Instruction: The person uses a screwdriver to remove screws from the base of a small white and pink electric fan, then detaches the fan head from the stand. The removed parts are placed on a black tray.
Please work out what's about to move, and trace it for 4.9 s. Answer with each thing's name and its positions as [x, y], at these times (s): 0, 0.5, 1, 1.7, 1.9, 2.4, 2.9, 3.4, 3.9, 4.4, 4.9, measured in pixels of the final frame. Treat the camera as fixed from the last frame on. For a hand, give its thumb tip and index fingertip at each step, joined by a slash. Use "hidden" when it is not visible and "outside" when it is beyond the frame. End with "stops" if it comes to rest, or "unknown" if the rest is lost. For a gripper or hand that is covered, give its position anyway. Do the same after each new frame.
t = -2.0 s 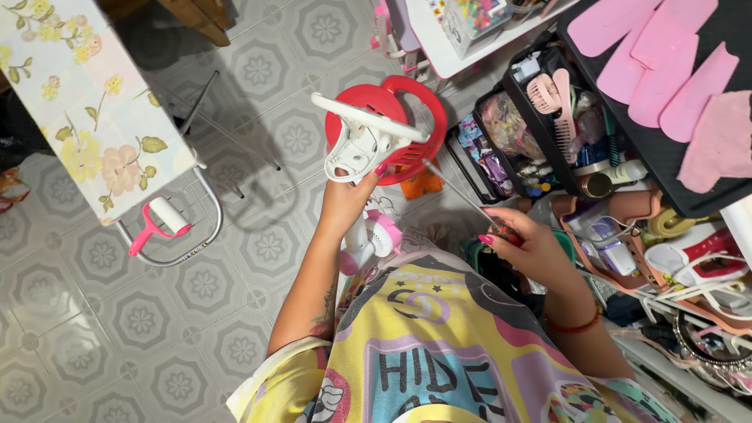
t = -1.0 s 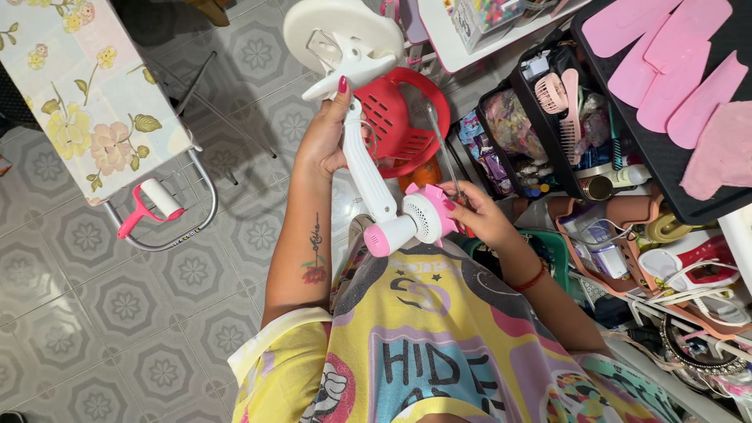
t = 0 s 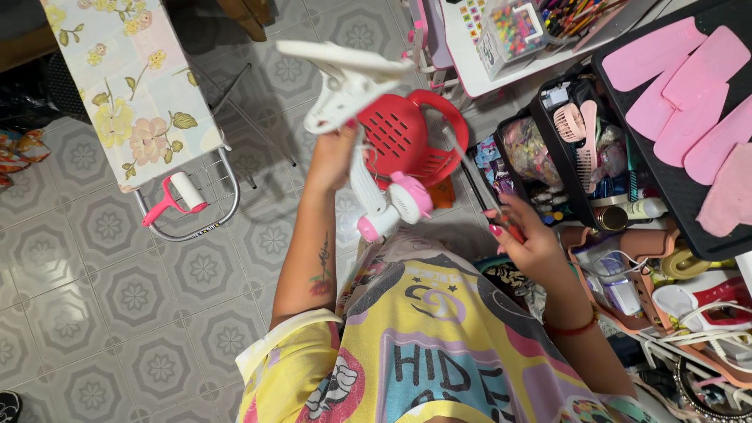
small white and pink fan: [344, 115] [361, 140] [362, 142] [364, 145] [366, 143] [369, 142] [368, 144] [374, 149] [363, 143] [371, 153] [389, 155]
long screwdriver with red handle: [491, 202] [471, 186] [473, 187] [457, 195] [457, 194] [452, 190] [469, 190] [461, 196] [474, 195] [471, 208] [484, 209]
left hand: [354, 113]/[359, 99] [386, 155]/[348, 110] [384, 161]/[353, 116] [377, 173]/[343, 128] [377, 172]/[345, 127] [386, 166]/[351, 126] [388, 165]/[361, 129] [387, 175]/[357, 133] [382, 164]/[361, 127] [396, 177]/[360, 129] [410, 177]/[370, 130]
right hand: [496, 231]/[502, 196] [503, 220]/[498, 198] [499, 216]/[491, 192] [482, 219]/[471, 202] [475, 211]/[461, 203] [470, 210]/[469, 197] [486, 213]/[486, 195] [478, 227]/[472, 216] [508, 211]/[483, 195] [499, 224]/[475, 226] [506, 231]/[487, 223]

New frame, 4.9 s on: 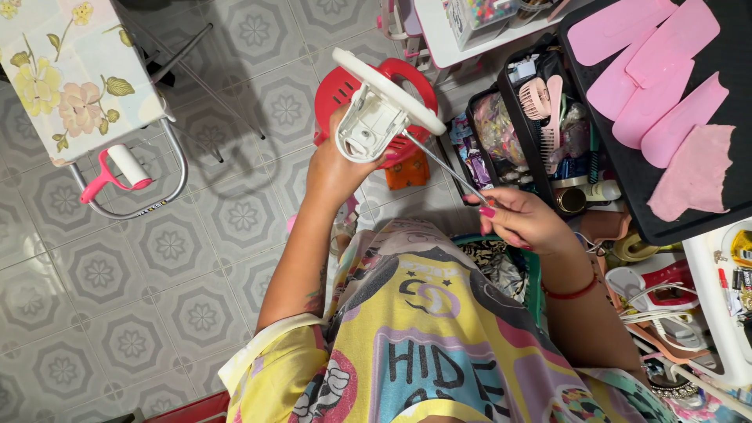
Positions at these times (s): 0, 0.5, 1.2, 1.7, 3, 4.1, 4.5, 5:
small white and pink fan: [369, 132] [373, 127] [383, 123] [400, 139] [368, 131] [370, 136] [371, 144] [375, 129]
long screwdriver with red handle: [468, 188] [464, 186] [508, 158] [479, 61] [445, 175] [446, 181] [457, 190] [456, 192]
left hand: [391, 156]/[349, 105] [386, 157]/[349, 107] [381, 157]/[360, 108] [375, 123]/[396, 132] [376, 151]/[363, 124] [380, 154]/[364, 130] [376, 166]/[377, 145] [382, 150]/[361, 140]
right hand: [489, 210]/[470, 202] [471, 207]/[466, 197] [481, 202]/[499, 180] [461, 101]/[489, 76] [468, 203]/[461, 177] [467, 208]/[461, 183] [483, 219]/[472, 198] [482, 223]/[477, 198]

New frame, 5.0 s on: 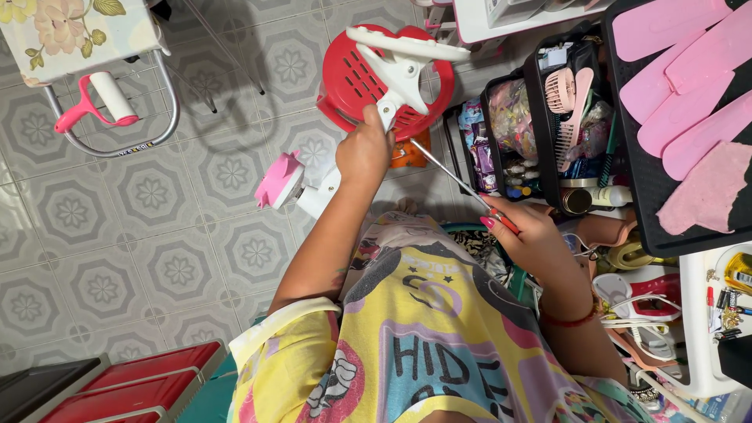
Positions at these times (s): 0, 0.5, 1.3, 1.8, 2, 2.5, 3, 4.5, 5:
small white and pink fan: [387, 112] [392, 109] [402, 106] [396, 99] [393, 98] [390, 103] [388, 105] [362, 115] [344, 105]
long screwdriver with red handle: [466, 188] [474, 149] [480, 149] [462, 161] [452, 155] [452, 156] [453, 155] [429, 149] [409, 144]
left hand: [391, 135]/[371, 122] [397, 131]/[379, 115] [415, 124]/[409, 96] [410, 114]/[389, 86] [407, 112]/[384, 87] [401, 117]/[381, 96] [402, 118]/[383, 98] [375, 132]/[356, 111] [353, 123]/[333, 99]
right hand: [489, 223]/[488, 198] [478, 189]/[489, 172] [478, 187]/[483, 169] [476, 196]/[478, 170] [466, 185]/[465, 160] [471, 182]/[465, 162] [470, 174]/[464, 163] [456, 179]/[439, 160] [424, 163]/[424, 168]

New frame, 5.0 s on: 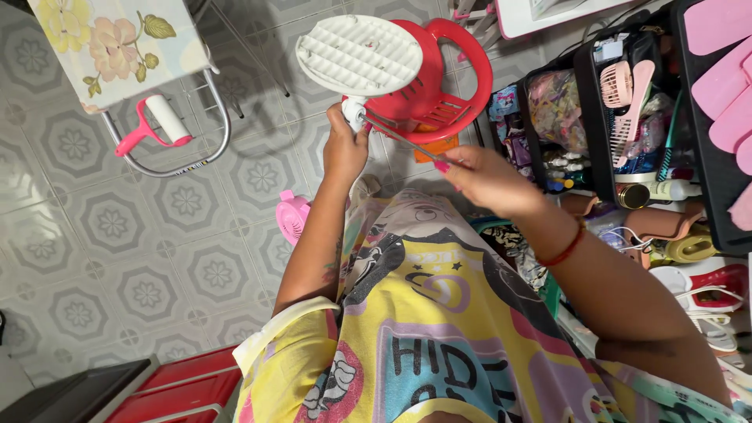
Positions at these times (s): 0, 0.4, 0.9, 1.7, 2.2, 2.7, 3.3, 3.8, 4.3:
small white and pink fan: [354, 112] [346, 114] [341, 114] [346, 119] [329, 120] [325, 114] [337, 115] [364, 110] [375, 114]
long screwdriver with red handle: [421, 149] [407, 158] [394, 149] [380, 161] [390, 151] [385, 153] [401, 157] [423, 164] [433, 174]
left hand: [364, 129]/[343, 106] [358, 128]/[332, 104] [353, 128]/[329, 108] [351, 138]/[333, 114] [342, 129]/[318, 111] [339, 125]/[314, 108] [351, 122]/[326, 105] [386, 117]/[357, 102] [406, 127]/[370, 98]
right hand: [438, 168]/[438, 172] [422, 186]/[433, 168] [402, 174]/[412, 163] [394, 185]/[401, 161] [414, 176]/[404, 150] [407, 176]/[407, 157] [425, 179]/[428, 163] [442, 193]/[450, 173] [448, 201]/[455, 184]

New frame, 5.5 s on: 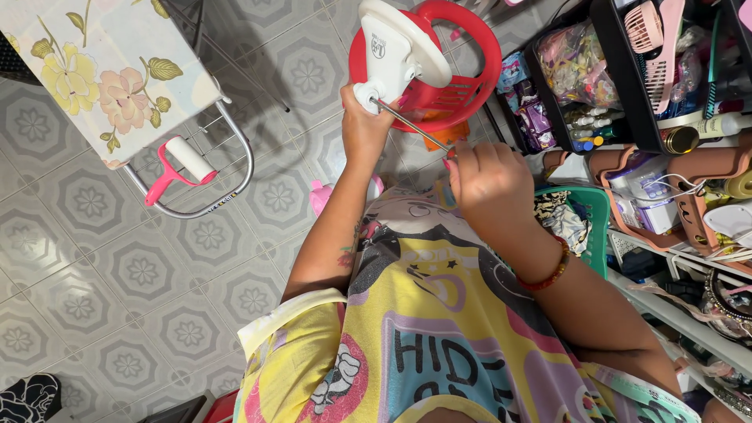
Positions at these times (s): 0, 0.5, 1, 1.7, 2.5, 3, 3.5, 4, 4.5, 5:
long screwdriver with red handle: [435, 140] [438, 141] [441, 139] [441, 139] [445, 140] [443, 130] [444, 138] [453, 153] [445, 143] [444, 145]
right hand: [450, 166]/[459, 148] [454, 165]/[461, 145] [456, 163]/[467, 139] [461, 164]/[464, 149] [451, 164]/[465, 133] [466, 152]/[468, 132] [468, 161]/[466, 149] [484, 162]/[468, 148] [464, 172]/[469, 143] [460, 169]/[467, 145]

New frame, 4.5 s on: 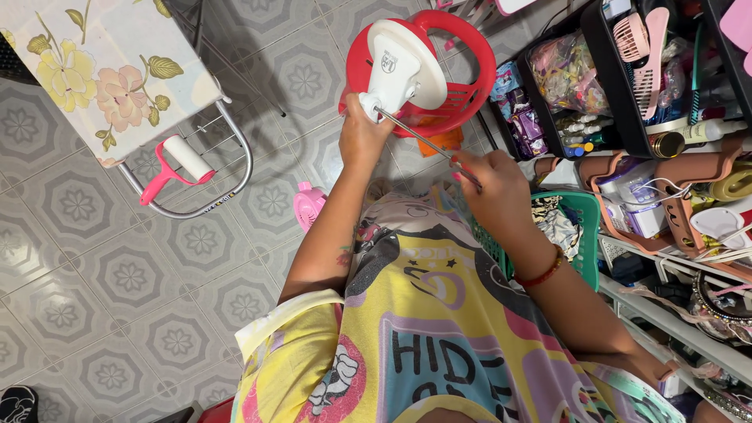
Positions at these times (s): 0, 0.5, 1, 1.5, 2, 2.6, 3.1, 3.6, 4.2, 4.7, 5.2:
small white and pink fan: [372, 105] [373, 107] [368, 108] [379, 102] [413, 81] [545, 21] [669, 45] [698, 42] [685, 32] [723, 19] outside
long screwdriver with red handle: [439, 150] [439, 152] [434, 150] [445, 147] [487, 133] [619, 132] [676, 164] [713, 171] [746, 168] outside outside
left hand: [397, 114]/[362, 100] [396, 116]/[363, 103] [395, 115]/[358, 103] [400, 114]/[370, 96] [440, 92]/[402, 71] [571, 50]/[533, 3] [670, 87]/[661, 30] [690, 80]/[698, 17] [697, 81]/[682, 21] [739, 74]/[719, 8] [730, 42]/outside
right hand: [459, 179]/[463, 151] [455, 176]/[461, 153] [451, 176]/[454, 155] [464, 176]/[465, 154] [512, 165]/[507, 147] [627, 174]/[642, 156] [670, 212]/[685, 206] [695, 203]/[728, 196] [735, 197]/outside [742, 158]/outside [751, 148]/outside

